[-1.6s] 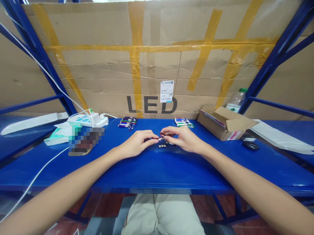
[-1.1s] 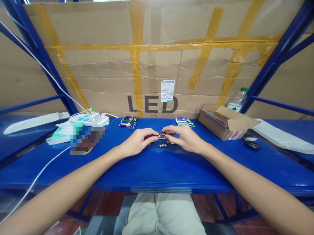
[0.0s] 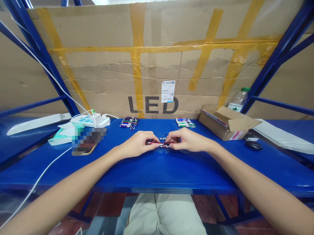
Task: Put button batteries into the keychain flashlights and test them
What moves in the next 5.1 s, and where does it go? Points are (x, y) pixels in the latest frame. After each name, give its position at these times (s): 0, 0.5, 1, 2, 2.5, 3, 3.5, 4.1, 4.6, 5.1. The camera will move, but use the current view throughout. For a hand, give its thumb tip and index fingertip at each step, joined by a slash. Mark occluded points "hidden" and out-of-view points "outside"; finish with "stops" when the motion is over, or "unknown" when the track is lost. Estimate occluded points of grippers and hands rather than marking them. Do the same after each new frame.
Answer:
red keychain flashlight: (161, 145) (161, 156) stops
black flashlight body: hidden hidden hidden (149, 145) (150, 142) (148, 131) (150, 135) (152, 137) (153, 136) (157, 139)
silver button battery: (161, 146) (161, 146) (161, 146) (161, 146) (161, 146) (162, 146) (161, 143) (161, 139) (158, 136) (160, 137)
left hand: (160, 145)/(161, 145) (161, 158)/(161, 158) (161, 160)/(160, 159) (160, 150)/(159, 152) (153, 143)/(151, 141) (153, 133)/(151, 131) (154, 137)/(151, 134) (154, 140)/(154, 137) (155, 138)/(157, 136) (158, 142)/(159, 140)
right hand: (170, 147)/(167, 147) (170, 154)/(177, 156) (171, 160)/(179, 159) (167, 140)/(169, 143) (166, 145)/(163, 141) (163, 147)/(157, 141) (162, 148)/(157, 143) (164, 142)/(159, 133) (166, 135)/(163, 122) (164, 138)/(159, 125)

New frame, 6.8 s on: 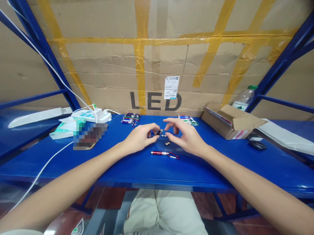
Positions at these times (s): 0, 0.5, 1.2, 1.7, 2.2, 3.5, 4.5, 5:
black flashlight body: (158, 133) (158, 135) (157, 139) (152, 136) (152, 137) (152, 136) (154, 133) (160, 138)
silver button battery: (166, 144) (166, 144) (162, 142) hidden hidden hidden (163, 136) (163, 135)
left hand: (159, 136)/(159, 133) (158, 139)/(160, 135) (153, 139)/(158, 138) (151, 137)/(154, 135) (152, 138)/(153, 136) (151, 138)/(153, 136) (159, 138)/(157, 135) (162, 142)/(162, 140)
right hand: (168, 133)/(163, 122) (168, 133)/(165, 127) (166, 141)/(161, 136) (162, 142)/(158, 139) (162, 140)/(157, 138) (164, 141)/(160, 141) (166, 143)/(160, 138) (166, 136)/(161, 122)

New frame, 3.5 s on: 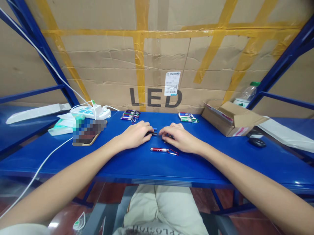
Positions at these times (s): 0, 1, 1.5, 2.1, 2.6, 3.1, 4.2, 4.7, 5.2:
black flashlight body: (152, 133) (154, 130) (159, 134) (159, 133) (157, 130) (157, 130) (159, 133) (158, 132) (157, 130)
silver button battery: (168, 140) (168, 140) (168, 140) (168, 140) (165, 135) (163, 131) stops
left hand: (151, 134)/(153, 133) (158, 134)/(157, 132) (162, 138)/(162, 137) (161, 136)/(162, 134) (159, 133)/(160, 129) (157, 132)/(162, 130) (160, 136)/(164, 133) (159, 134)/(163, 132) (159, 133)/(162, 131)
right hand: (163, 137)/(160, 137) (166, 140)/(159, 134) (166, 132)/(161, 119) (167, 131)/(161, 117) (169, 140)/(160, 132) (169, 141)/(161, 135) (166, 133)/(160, 122) (167, 132)/(160, 124) (169, 130)/(164, 121)

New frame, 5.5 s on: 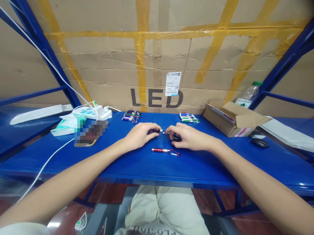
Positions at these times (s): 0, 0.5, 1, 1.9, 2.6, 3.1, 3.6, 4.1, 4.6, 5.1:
flashlight end cap with black carabiner: (175, 138) (170, 134) (168, 134) (168, 133) (166, 133) (167, 132) (165, 132) (166, 133) (166, 129) (166, 133)
right hand: (174, 141)/(166, 136) (176, 142)/(167, 137) (170, 134)/(164, 124) (171, 129)/(165, 123) (170, 133)/(170, 135) (167, 130)/(168, 131) (166, 131)/(167, 134) (163, 133)/(167, 135) (164, 128)/(167, 130) (163, 133)/(167, 135)

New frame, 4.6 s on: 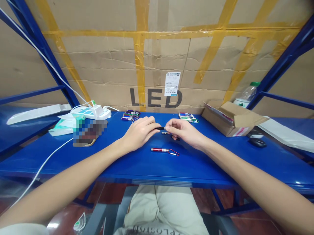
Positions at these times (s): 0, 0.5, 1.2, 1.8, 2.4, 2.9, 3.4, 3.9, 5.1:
right hand: (164, 128)/(167, 130) (163, 133)/(167, 134) (164, 132)/(168, 134) (165, 129)/(166, 132) (163, 132)/(166, 135) (163, 131)/(167, 134) (175, 137)/(175, 138) (173, 134)/(176, 137) (169, 132)/(166, 134)

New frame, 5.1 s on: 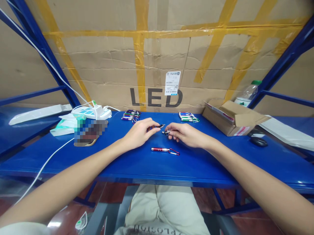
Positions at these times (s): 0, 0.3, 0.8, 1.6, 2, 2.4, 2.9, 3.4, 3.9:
black flashlight body: (160, 127) (160, 127) (161, 127) (161, 130) (163, 132) (163, 132) (163, 132) (162, 130) (162, 128)
flashlight end cap with black carabiner: (167, 133) (166, 134) (166, 132) (166, 130) (167, 132) (168, 132) (169, 132) (166, 127) (167, 125)
left hand: (160, 129)/(160, 128) (160, 128)/(161, 128) (160, 129)/(161, 129) (162, 133)/(163, 130) (164, 135)/(167, 133) (162, 135)/(167, 133) (162, 135)/(167, 133) (161, 133)/(165, 130) (160, 131)/(164, 127)
right hand: (169, 132)/(166, 134) (168, 133)/(171, 136) (166, 135)/(171, 136) (168, 130)/(167, 131) (166, 132)/(171, 133) (166, 133)/(168, 132) (167, 135)/(166, 132) (166, 131)/(165, 128) (168, 127)/(166, 125)

